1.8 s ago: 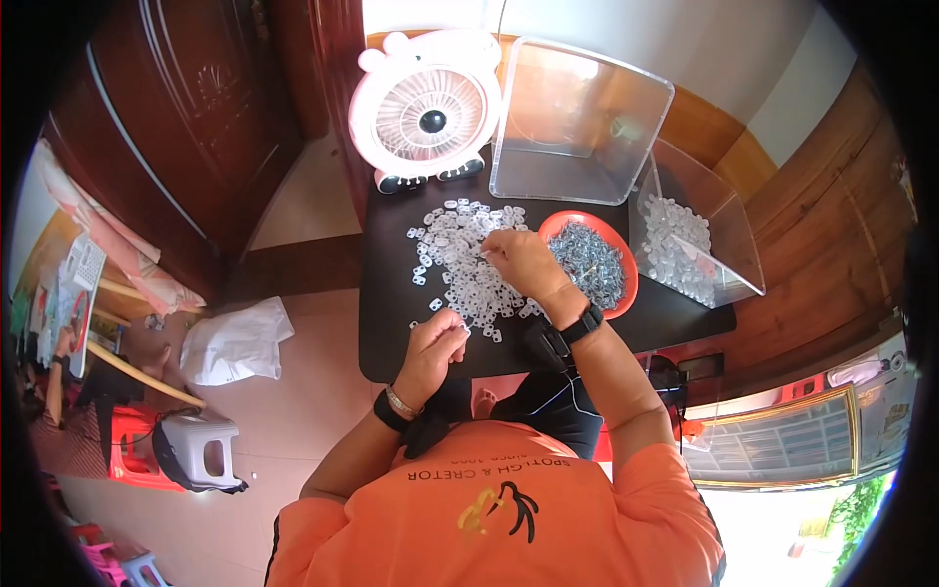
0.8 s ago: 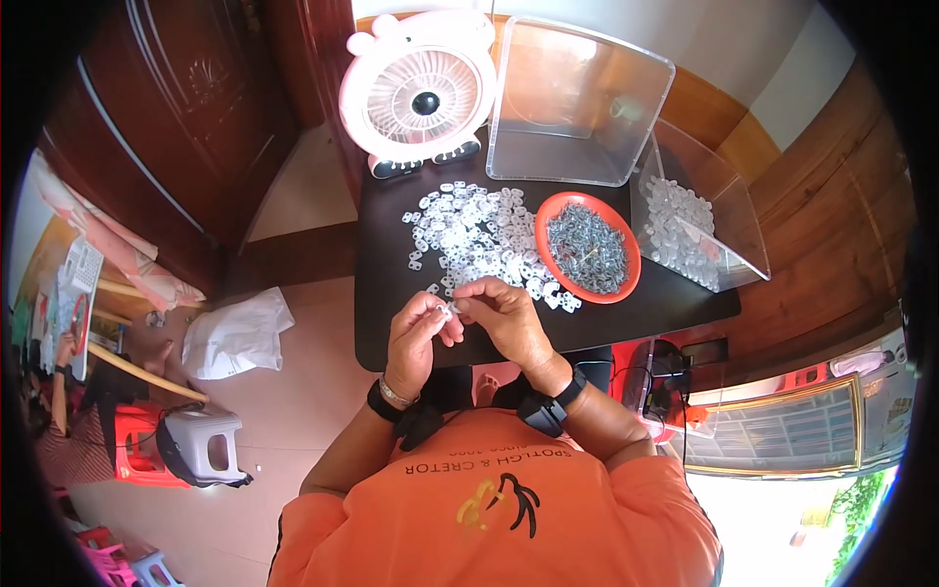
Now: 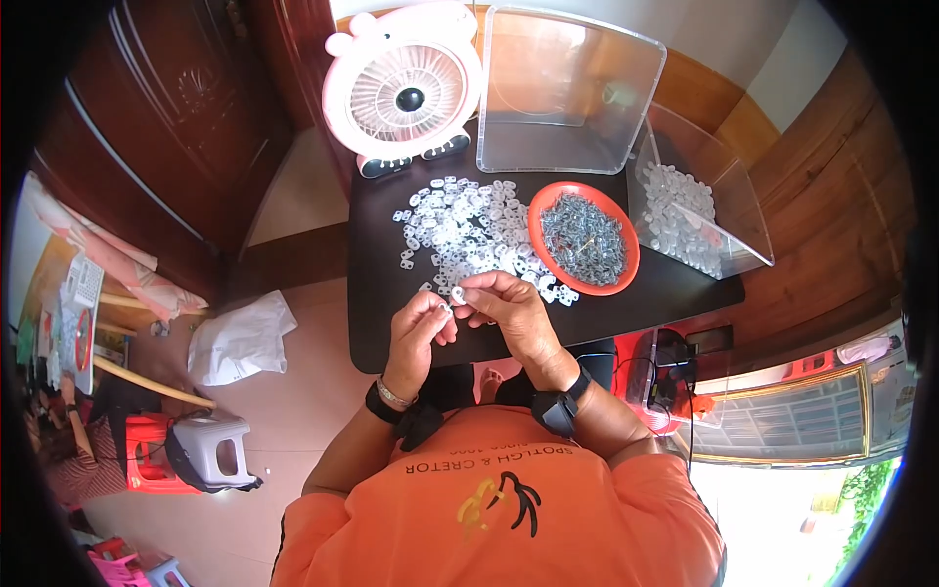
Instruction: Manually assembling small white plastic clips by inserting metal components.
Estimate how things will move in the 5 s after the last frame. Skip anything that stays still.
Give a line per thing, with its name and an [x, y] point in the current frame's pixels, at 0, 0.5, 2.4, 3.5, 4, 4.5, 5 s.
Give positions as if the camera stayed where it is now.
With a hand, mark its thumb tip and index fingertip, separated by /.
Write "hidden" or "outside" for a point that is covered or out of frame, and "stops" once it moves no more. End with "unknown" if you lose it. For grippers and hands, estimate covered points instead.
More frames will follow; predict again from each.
right hand: [470, 293]/[462, 287] [470, 294]/[464, 285] [470, 300]/[466, 293] [471, 306]/[467, 296] [464, 307]/[461, 300] [464, 309]/[462, 299] [455, 317]/[461, 295]

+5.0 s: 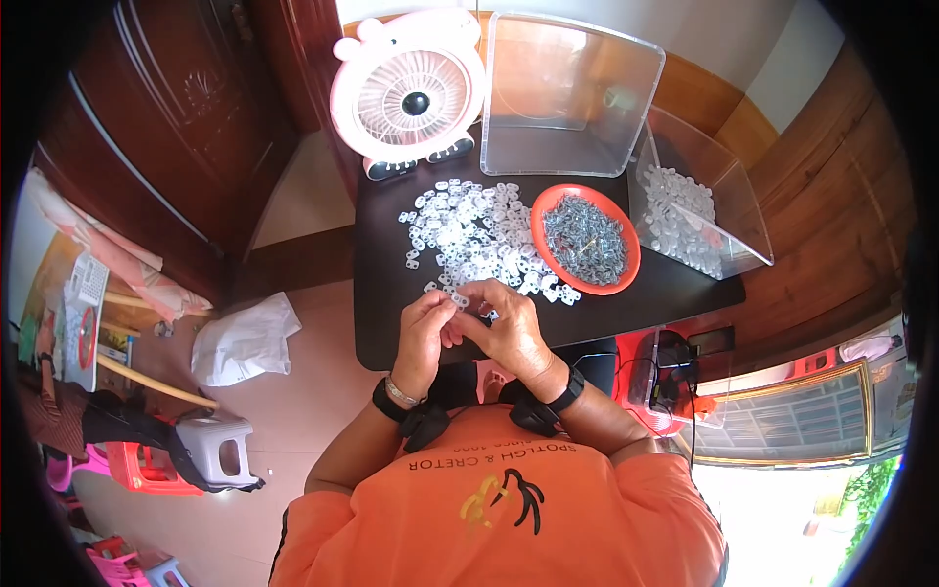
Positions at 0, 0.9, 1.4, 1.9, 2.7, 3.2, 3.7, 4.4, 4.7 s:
small white plastic clip: [459, 301] [465, 316] [467, 321] stops
left hand: [451, 301]/[460, 313] [453, 313]/[459, 325] [456, 315]/[463, 324] [452, 315]/[460, 331] stops
right hand: [458, 316]/[465, 294] [463, 333]/[467, 309] [462, 337]/[461, 311] [461, 334]/[462, 314] stops

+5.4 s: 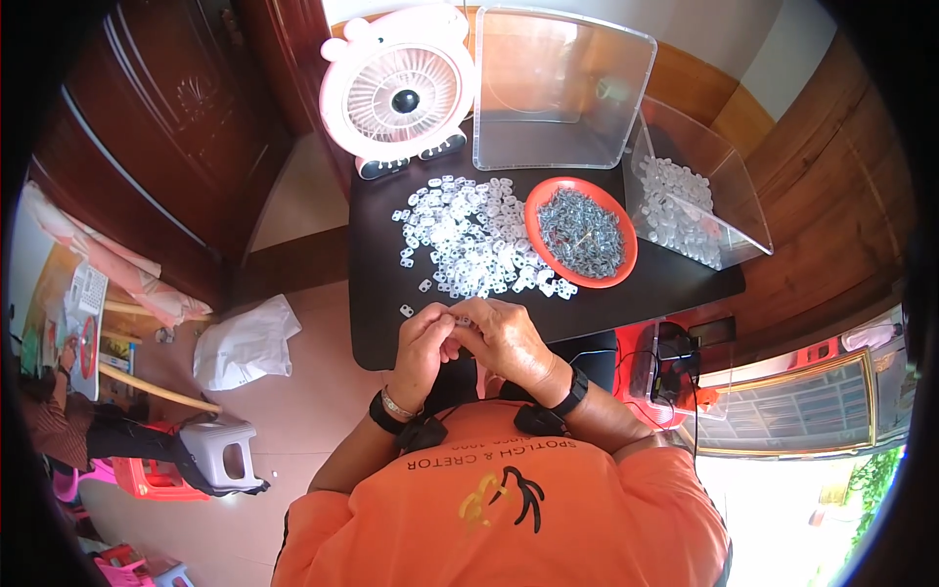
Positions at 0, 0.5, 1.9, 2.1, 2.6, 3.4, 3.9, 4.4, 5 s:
small white plastic clip: [462, 321] hidden [454, 324] [454, 324] [511, 284] hidden hidden hidden hidden
left hand: [448, 316]/[461, 326] [447, 314]/[458, 332] [442, 321]/[451, 331] [439, 321]/[450, 330] [440, 324]/[445, 339] [296, 375]/[313, 382] [330, 439]/[339, 441] [258, 423]/[265, 419] outside
right hand: [457, 330]/[456, 314] [457, 327]/[462, 323] [453, 338]/[450, 317] [453, 337]/[449, 317] [509, 301]/[516, 279] [481, 324]/[474, 311] [447, 335]/[438, 320] [451, 327]/[443, 311] [439, 330]/[432, 315]

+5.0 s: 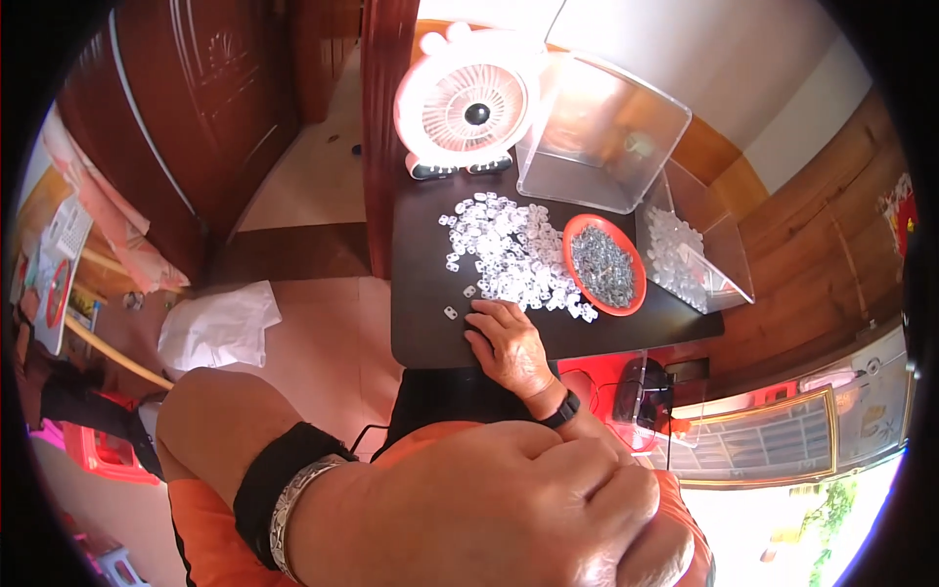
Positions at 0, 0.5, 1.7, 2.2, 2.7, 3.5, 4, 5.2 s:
left hand: [584, 571]/[574, 566] [665, 525]/[660, 514] [562, 374]/[591, 347] [460, 213]/[468, 201] [502, 238]/[504, 229] [459, 301]/[466, 295] [473, 322]/[478, 323] [495, 361]/[499, 372]
right hand: [475, 335]/[473, 319] [471, 334]/[472, 319] [466, 339]/[468, 325] [567, 340]/[573, 323] [556, 330]/[563, 310] [524, 335]/[527, 319] [539, 317]/[539, 313] [510, 378]/[513, 356]

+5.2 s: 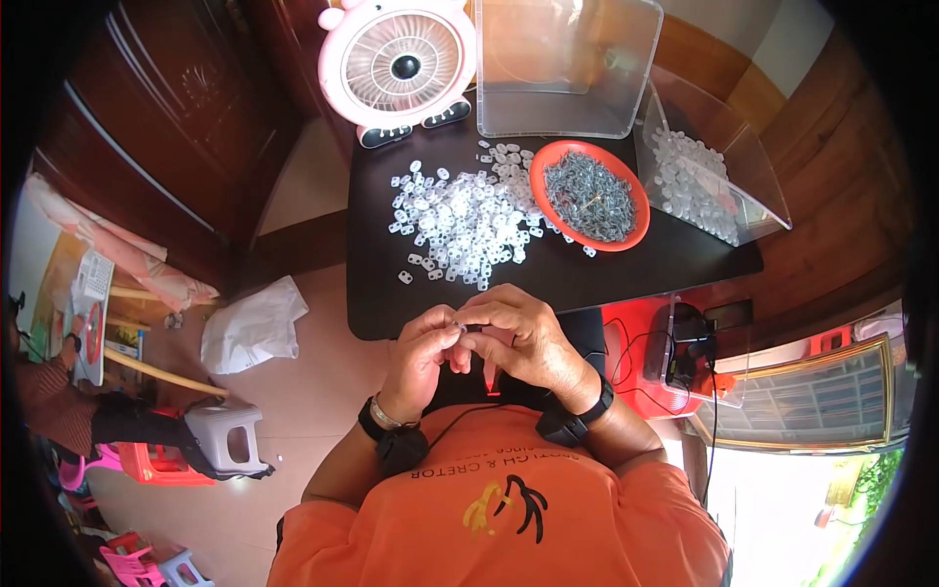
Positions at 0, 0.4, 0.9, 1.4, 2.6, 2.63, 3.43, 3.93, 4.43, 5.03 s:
left hand: [451, 326]/[461, 337] [428, 268]/[435, 284] [429, 277]/[435, 292] stops
right hand: [468, 343]/[466, 318] [509, 214]/[507, 211] [525, 242]/[526, 239] [523, 243]/[523, 244] [518, 245]/[520, 246] [518, 246]/[520, 246] [514, 262]/[516, 253] [507, 254]/[511, 254] [496, 258]/[496, 249] [500, 246]/[505, 242]

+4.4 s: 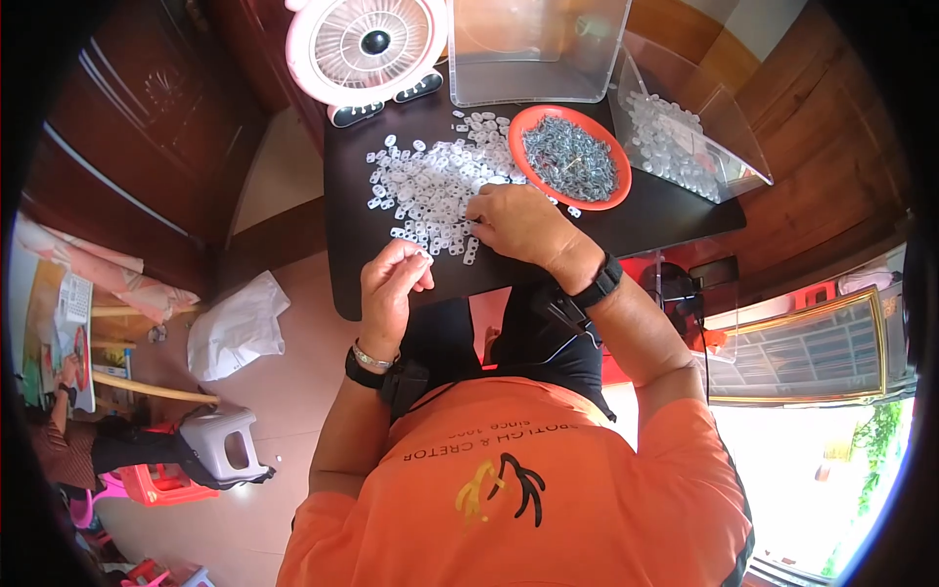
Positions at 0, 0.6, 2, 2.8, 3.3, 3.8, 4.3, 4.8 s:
small white plastic clip: [427, 257] [425, 256] hidden [428, 254] [424, 139] outside [417, 3] [433, 13]
right hand: [479, 227]/[478, 218] [483, 214]/[488, 210] [484, 229]/[482, 226] [477, 228]/[477, 225] [485, 136]/[475, 125] outside [445, 7]/[447, 12] outside/[453, 8]

